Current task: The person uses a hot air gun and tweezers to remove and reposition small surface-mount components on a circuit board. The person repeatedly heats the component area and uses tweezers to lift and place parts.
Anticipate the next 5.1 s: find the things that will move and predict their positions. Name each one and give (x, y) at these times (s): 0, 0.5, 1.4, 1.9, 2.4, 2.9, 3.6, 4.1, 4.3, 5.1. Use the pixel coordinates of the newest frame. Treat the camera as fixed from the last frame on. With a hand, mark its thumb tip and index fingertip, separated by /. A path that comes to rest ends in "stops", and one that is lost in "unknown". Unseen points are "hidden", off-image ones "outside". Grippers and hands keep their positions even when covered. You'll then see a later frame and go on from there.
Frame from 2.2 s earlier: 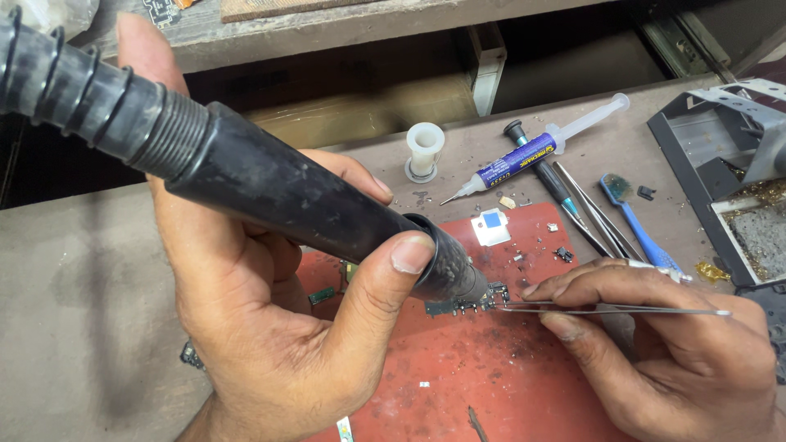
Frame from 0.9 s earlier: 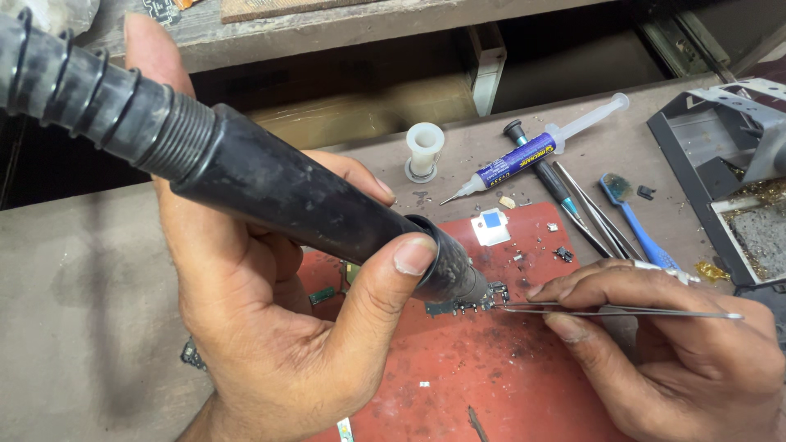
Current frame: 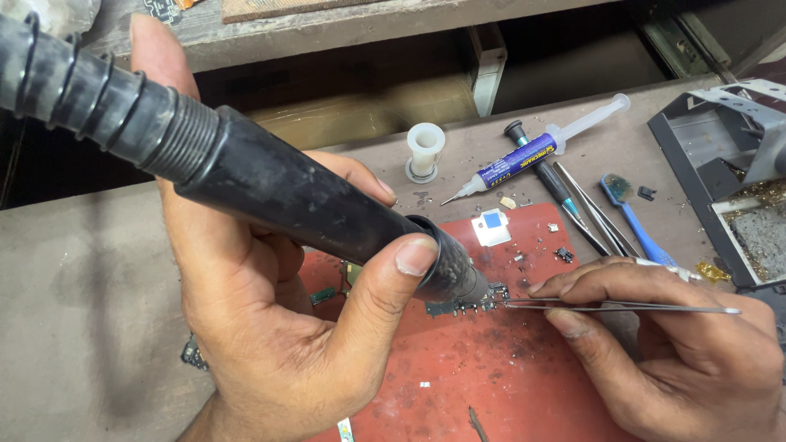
black hot air gun: (297, 196) (298, 197) (299, 198) (314, 200) (329, 204) (319, 201) (325, 204) (316, 202) stops
left hand: (413, 233)/(187, 81) (417, 229)/(184, 70) (419, 239)/(209, 90) (420, 244)/(204, 77) (429, 251)/(213, 81) (427, 248)/(220, 77) (432, 249)/(215, 77) (424, 247)/(217, 82) (426, 249)/(224, 85) (428, 251)/(242, 97)

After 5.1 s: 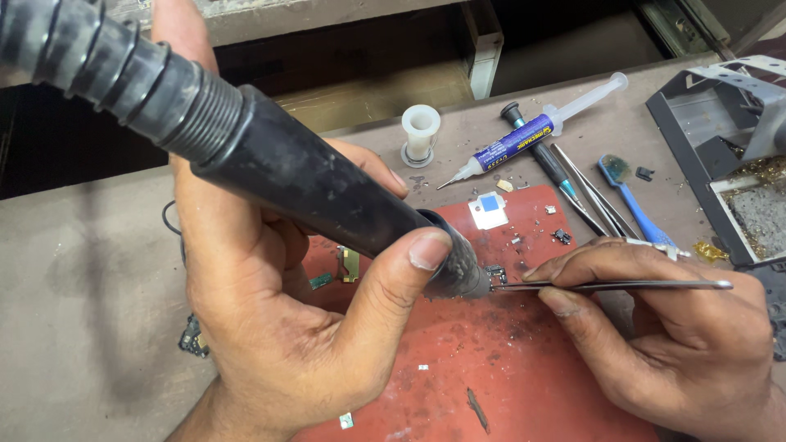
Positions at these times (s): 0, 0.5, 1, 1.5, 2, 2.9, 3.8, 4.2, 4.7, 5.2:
left hand: (425, 230)/(229, 70) (425, 229)/(212, 62) (428, 227)/(227, 56) (426, 230)/(212, 59) (428, 226)/(206, 50) (430, 223)/(218, 49) (425, 233)/(229, 69) (426, 225)/(226, 64) (421, 225)/(253, 77) (427, 223)/(266, 79)

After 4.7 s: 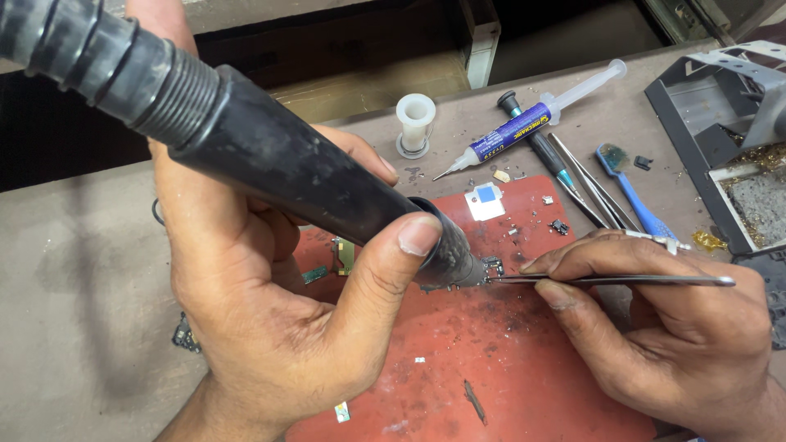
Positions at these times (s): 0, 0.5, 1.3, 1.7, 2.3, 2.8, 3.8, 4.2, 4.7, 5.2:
black hot air gun: (292, 163) (298, 165) (294, 168) (302, 175) (301, 175) (303, 178) (305, 179) (304, 182) (289, 175) (291, 177)
left hand: (412, 218)/(236, 69) (418, 216)/(249, 70) (413, 218)/(219, 55) (414, 218)/(203, 49) (413, 221)/(189, 50) (418, 222)/(185, 48) (420, 218)/(180, 41) (413, 229)/(202, 74) (411, 217)/(228, 76) (408, 222)/(221, 73)

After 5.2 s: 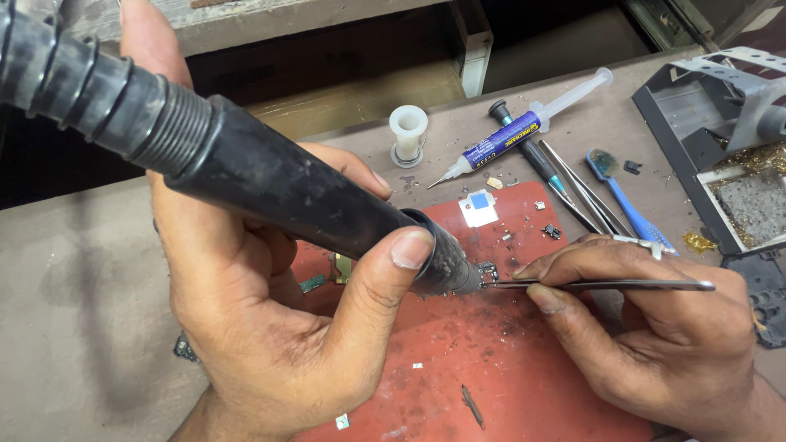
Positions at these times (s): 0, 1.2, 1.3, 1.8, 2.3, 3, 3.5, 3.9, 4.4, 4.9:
black hot air gun: (287, 189) (292, 193) (287, 192) (275, 187) (295, 192) (275, 185) (297, 190) (284, 188) (255, 188) (234, 190)
long metal tweezers: (599, 284) (601, 285) (601, 285) (599, 285) (597, 286) (598, 288) (598, 287) (601, 288) (609, 292) (690, 205)
left hand: (403, 232)/(217, 89) (414, 228)/(201, 71) (407, 234)/(207, 91) (405, 232)/(207, 93) (415, 236)/(256, 94) (401, 224)/(219, 68) (413, 229)/(238, 75) (404, 216)/(225, 66) (389, 206)/(200, 80) (381, 203)/(202, 132)
right hand: (543, 290)/(559, 274) (545, 289)/(560, 274) (545, 291)/(565, 281) (544, 291)/(562, 278) (545, 291)/(558, 276) (544, 295)/(583, 312) (543, 291)/(563, 289) (545, 293)/(565, 290) (550, 291)/(562, 280) (667, 214)/(700, 175)

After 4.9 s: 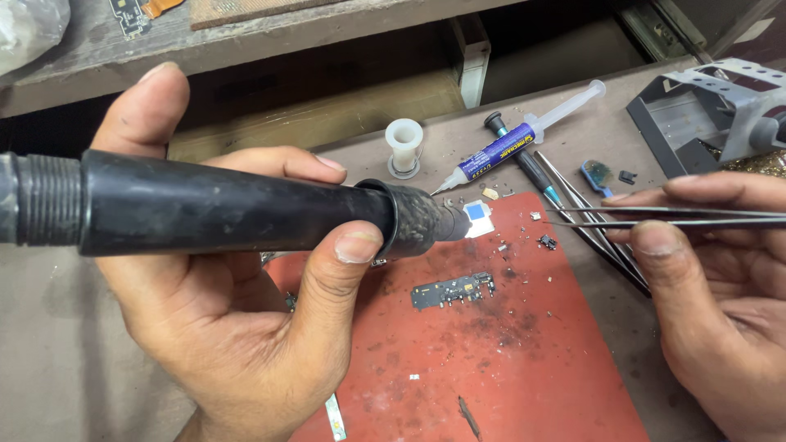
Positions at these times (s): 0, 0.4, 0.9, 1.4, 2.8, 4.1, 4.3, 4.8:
long metal tweezers: (675, 217) (680, 212) (685, 210) (685, 210) (673, 230) (689, 224) (683, 236) (683, 228)
left hand: (362, 219)/(185, 154) (355, 224)/(182, 156) (352, 220)/(173, 149) (355, 222)/(183, 155) (361, 222)/(201, 148) (361, 225)/(206, 160) (361, 225)/(203, 154) (361, 222)/(206, 147)
right hand: (652, 226)/(684, 187) (640, 225)/(684, 167) (642, 222)/(720, 138) (631, 221)/(658, 189) (610, 242)/(637, 207) (616, 229)/(643, 204) (626, 249)/(649, 218) (613, 233)/(641, 204)

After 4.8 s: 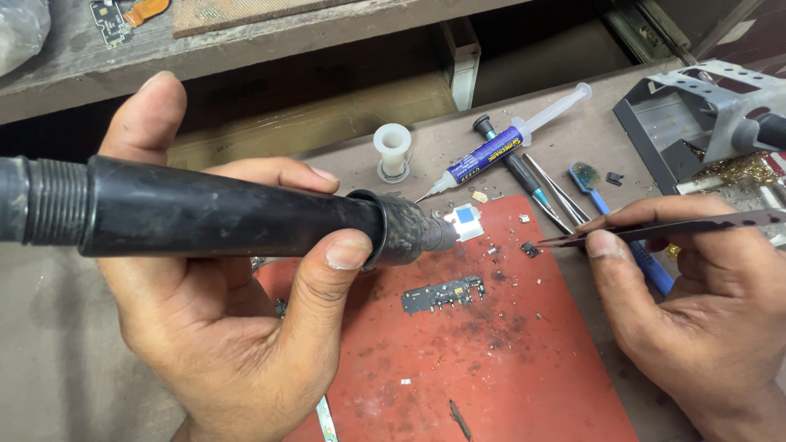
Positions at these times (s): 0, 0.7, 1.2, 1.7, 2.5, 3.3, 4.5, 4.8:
black hot air gun: (212, 214) (219, 214) (222, 213) (220, 215) (225, 216) (229, 213) (235, 218) (244, 224)
long metal tweezers: (663, 230) (659, 232) (652, 237) (654, 242) (644, 223) (619, 225) (602, 230) (627, 242)
small black surface-mount component: (529, 249) (516, 260) (516, 260) (516, 260) (516, 260) (514, 262) (516, 263) (510, 272)
left hand: (347, 229)/(189, 157) (349, 231)/(186, 150) (349, 231)/(197, 157) (350, 233)/(192, 159) (354, 225)/(194, 142) (356, 230)/(190, 135) (360, 229)/(203, 134) (370, 240)/(228, 146)
right hand: (597, 236)/(623, 207) (613, 256)/(639, 210) (591, 256)/(611, 215) (598, 257)/(617, 219) (595, 246)/(635, 166) (577, 249)/(612, 165) (571, 251)/(580, 220) (572, 265)/(593, 221)

